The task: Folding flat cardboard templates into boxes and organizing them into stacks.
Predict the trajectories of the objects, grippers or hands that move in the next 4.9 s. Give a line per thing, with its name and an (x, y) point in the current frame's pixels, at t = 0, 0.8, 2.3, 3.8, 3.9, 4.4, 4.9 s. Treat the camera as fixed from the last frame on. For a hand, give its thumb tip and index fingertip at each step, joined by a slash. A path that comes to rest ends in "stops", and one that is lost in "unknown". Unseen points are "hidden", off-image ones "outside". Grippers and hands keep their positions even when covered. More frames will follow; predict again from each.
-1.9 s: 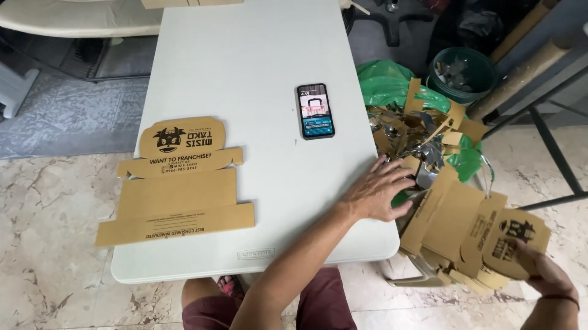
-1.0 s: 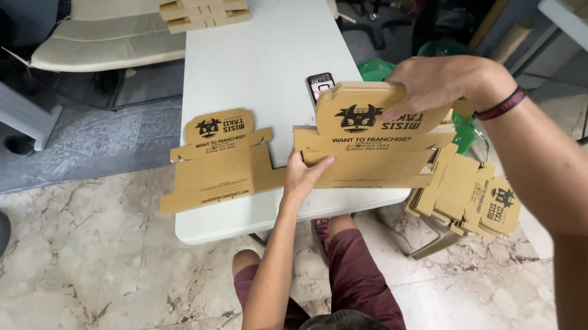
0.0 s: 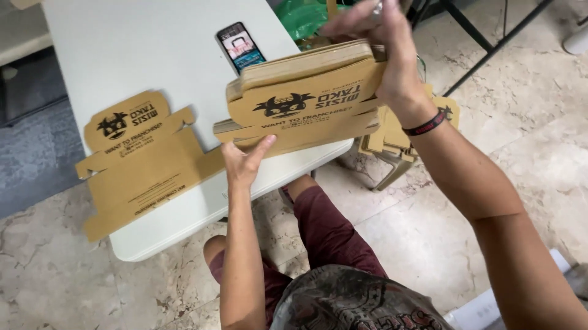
thick stack of printed cardboard templates: (301, 105) (298, 110) (246, 312) outside outside outside outside
left hand: (275, 139)/(254, 146) (281, 133)/(275, 128) (217, 322)/outside (204, 288)/(214, 304) (195, 297)/(210, 327) (208, 296)/(212, 319) (188, 327)/outside
right hand: (401, 6)/(344, 24) (272, 78)/(275, 35) (268, 250)/(278, 221) (232, 318)/(258, 290) (235, 328)/(256, 293) (230, 320)/(257, 288) (269, 296)/(251, 283)

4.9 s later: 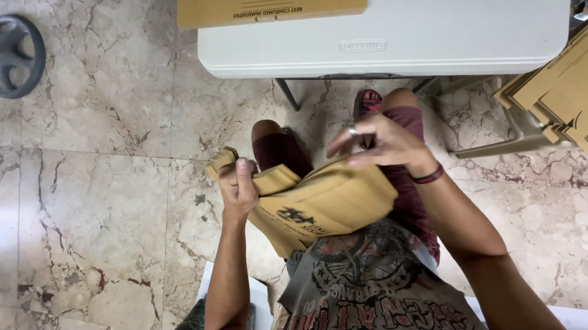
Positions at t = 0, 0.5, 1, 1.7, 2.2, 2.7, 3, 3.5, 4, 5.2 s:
thick stack of printed cardboard templates: (301, 206) (299, 219) (300, 224) (298, 214) (299, 215) (298, 212) (299, 212) (297, 212) stops
left hand: (241, 163)/(252, 191) (219, 184)/(242, 209) (213, 195)/(241, 217) (216, 195)/(234, 217) stops
right hand: (342, 179)/(328, 156) (368, 214)/(351, 205) (361, 218)/(352, 212) (355, 205)/(340, 203) (356, 230)/(333, 205) (355, 223)/(337, 204) (348, 205)/(328, 202) (343, 230)/(323, 203) (353, 224)/(329, 199) (341, 218)/(319, 199)

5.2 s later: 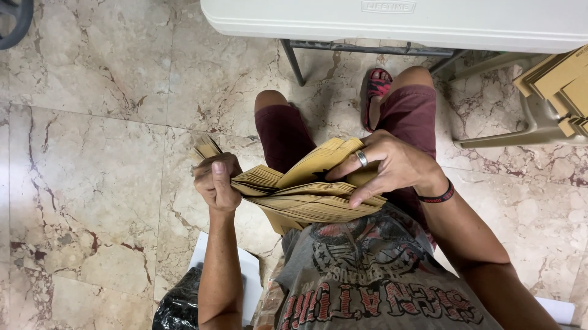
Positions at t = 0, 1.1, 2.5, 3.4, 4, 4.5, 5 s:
left hand: (216, 164)/(234, 188) (216, 164)/(236, 186) (224, 160)/(228, 184) stops
right hand: (348, 197)/(326, 176) (342, 165)/(325, 161) (343, 215)/(318, 165) (329, 167)/(321, 156) (336, 211)/(314, 166) (338, 205)/(316, 168) (331, 169)/(304, 168)

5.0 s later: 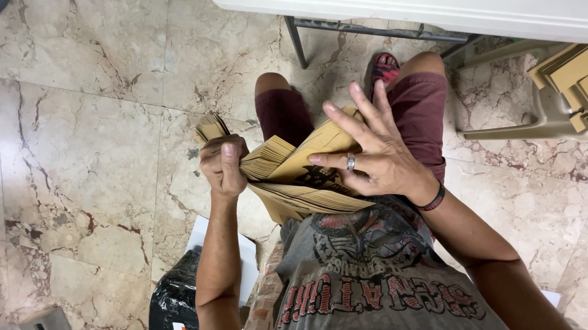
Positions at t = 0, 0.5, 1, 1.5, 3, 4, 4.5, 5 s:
right hand: (338, 159)/(310, 158) (336, 205)/(315, 157) (338, 197)/(316, 157) (338, 164)/(311, 160) (319, 162)/(311, 155) (327, 205)/(310, 160) (327, 198)/(312, 160) (323, 182)/(313, 161)

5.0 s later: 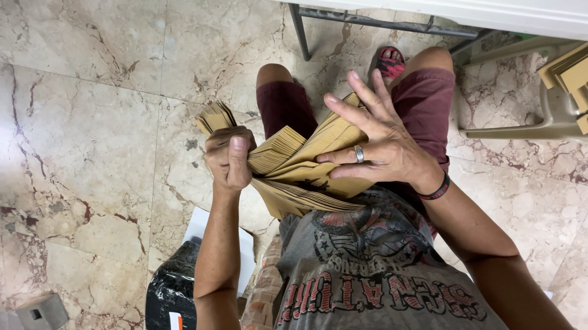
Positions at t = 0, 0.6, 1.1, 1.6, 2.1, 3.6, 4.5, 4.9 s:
thick stack of printed cardboard templates: (296, 167) (298, 167) (339, 146) (313, 138) (327, 123) outside outside outside
small bundle of printed cardboard templates: hidden hidden hidden (341, 124) outside outside stops
left hand: (240, 137)/(237, 163) (250, 120)/(247, 153) (311, 115)/(298, 82) (276, 103)/(277, 87) (279, 113)/(288, 84) outside outside outside
right hand: (326, 178)/(317, 157) (336, 167)/(336, 147) (330, 173)/(343, 170) (468, 187)/(465, 182) outside outside outside outside

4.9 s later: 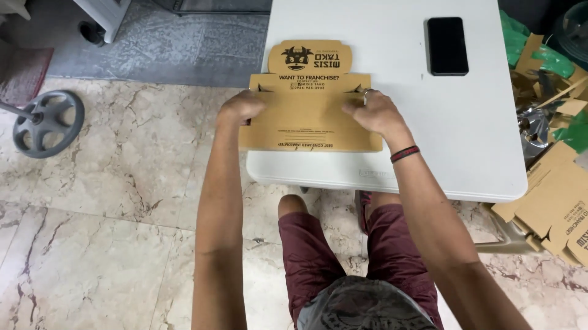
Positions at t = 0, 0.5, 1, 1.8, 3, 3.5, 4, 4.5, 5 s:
thick stack of printed cardboard templates: (310, 103) (302, 114) (331, 80) (326, 62) (311, 51) (311, 70) stops
left hand: (266, 103)/(253, 99) (257, 122)/(248, 107) (283, 123)/(265, 100) (279, 95)/(265, 74) (288, 72)/(268, 48) (448, 203)/(468, 170) (478, 201)/(495, 169) (483, 194)/(502, 169) (488, 192)/(504, 168)
right hand: (344, 106)/(366, 96) (337, 110)/(357, 108) (386, 105)/(400, 75) (385, 81)/(393, 65) (441, 106)/(426, 108) (572, 248)/(579, 253) outside (576, 234)/outside (581, 232)/outside

